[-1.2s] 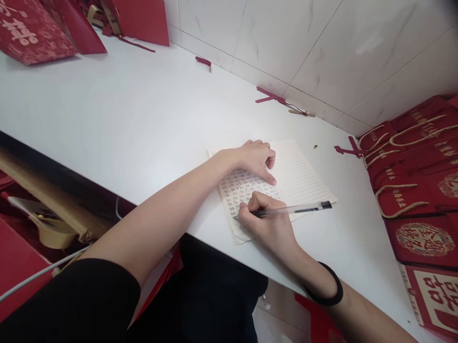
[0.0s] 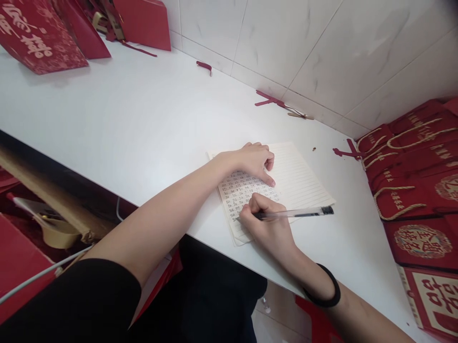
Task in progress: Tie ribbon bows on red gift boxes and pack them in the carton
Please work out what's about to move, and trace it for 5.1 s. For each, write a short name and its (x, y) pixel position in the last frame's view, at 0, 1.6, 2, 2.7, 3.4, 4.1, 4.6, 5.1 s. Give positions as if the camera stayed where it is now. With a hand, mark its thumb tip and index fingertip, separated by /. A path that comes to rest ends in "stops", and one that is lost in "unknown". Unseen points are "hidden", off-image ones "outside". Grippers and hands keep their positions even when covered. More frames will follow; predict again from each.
clear pen with black cap: (286, 214) (308, 179) (322, 183) (217, 175) (235, 192) hidden hidden hidden
red floral gift box with gold handle: (39, 38) outside outside hidden hidden hidden hidden hidden
left hand: (273, 183)/(268, 171) outside (28, 27)/(45, 39) (139, 162)/(120, 149) (118, 104)/(159, 133) unknown
right hand: (248, 208)/(264, 219) (294, 162)/(288, 173) (298, 163)/(290, 175) (202, 145)/(196, 142) (197, 146)/(218, 106) unknown

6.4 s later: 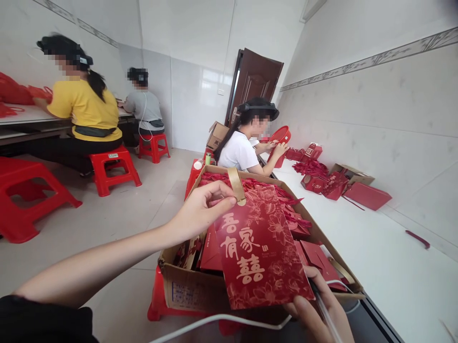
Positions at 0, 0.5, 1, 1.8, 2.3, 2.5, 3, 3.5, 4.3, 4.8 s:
clear pen with black cap: (326, 315) (319, 315) (310, 316) (322, 268) (305, 295) (301, 298) (227, 193) (211, 180) (423, 309) hidden
red floral gift box with gold handle: (258, 248) (251, 249) (247, 249) (253, 282) (233, 248) (229, 245) (209, 248) (206, 220) (184, 242) hidden
left hand: (238, 200)/(232, 205) (236, 193)/(229, 182) (231, 200)/(236, 195) (241, 217)/(263, 207) (220, 199)/(238, 189) (211, 196)/(224, 184) (181, 203)/(188, 205) (185, 207)/(191, 202) (195, 241)/(203, 227) (416, 307)/(405, 299)

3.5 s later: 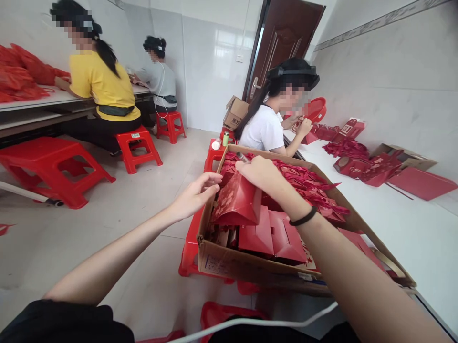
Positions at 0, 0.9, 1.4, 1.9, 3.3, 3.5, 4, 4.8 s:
clear pen with black cap: (243, 159) outside hidden hidden outside outside outside hidden
red floral gift box with gold handle: (238, 200) (216, 220) hidden hidden hidden hidden hidden hidden
left hand: (220, 186)/(223, 181) (228, 220)/(233, 207) outside outside outside outside outside outside
right hand: (235, 166)/(241, 172) (451, 262)/(431, 273) unknown

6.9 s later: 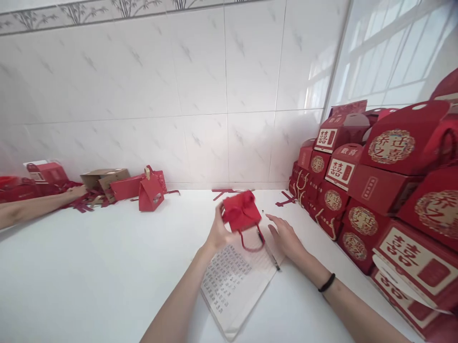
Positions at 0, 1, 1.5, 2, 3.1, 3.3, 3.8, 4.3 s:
red gift box with ribbon bow and cord handle: (241, 212) (254, 230) (252, 230) (250, 227) (253, 225) (253, 226) (253, 228) (255, 228)
left hand: (243, 227)/(229, 198) (241, 221)/(242, 213) (238, 220)/(237, 215) (233, 213)/(235, 214) (240, 215)/(240, 213) (239, 216)/(240, 213) (248, 227)/(242, 214) (255, 234)/(255, 236)
right hand: (271, 223)/(264, 215) (269, 220)/(270, 227) (268, 229)/(268, 220) (255, 242)/(246, 237) (248, 245)/(244, 232) (251, 242)/(247, 239) (252, 248)/(245, 250) (247, 252)/(246, 260)

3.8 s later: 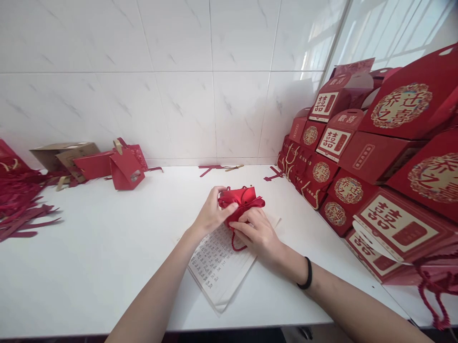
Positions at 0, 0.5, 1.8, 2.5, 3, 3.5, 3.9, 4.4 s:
red gift box with ribbon bow and cord handle: (240, 204) (243, 204) (238, 204) (239, 204) (240, 205) (239, 206) (231, 202) (231, 202)
left hand: (235, 203)/(228, 190) (242, 210)/(242, 212) (237, 205)/(235, 204) (236, 205)/(236, 204) (237, 206)/(237, 206) (236, 204)/(237, 205) (228, 199)/(228, 200) (227, 199)/(227, 199)
right hand: (238, 223)/(231, 226) (233, 228)/(231, 235) (252, 203)/(254, 209) (249, 206)/(255, 212) (261, 190)/(263, 204) (253, 196)/(255, 205) (248, 208)/(253, 216) (255, 220)/(264, 225)

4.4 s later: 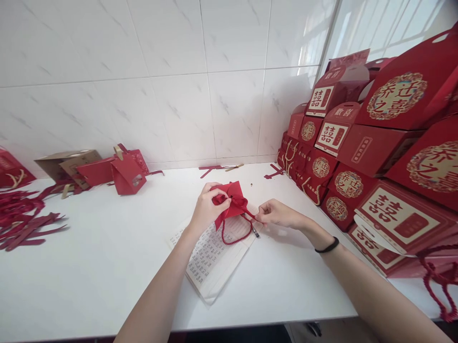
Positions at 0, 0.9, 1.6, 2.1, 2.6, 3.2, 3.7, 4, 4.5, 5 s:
red gift box with ribbon bow and cord handle: (230, 202) (237, 204) (239, 204) stops
right hand: (255, 219)/(265, 223) (250, 203)/(256, 206) (256, 203)/(253, 197) (256, 206)/(255, 204) (258, 203)/(260, 200) (259, 203)/(258, 196) (254, 201)/(259, 202) (255, 200)/(253, 193) (257, 196)/(257, 200) (256, 199)/(253, 195)

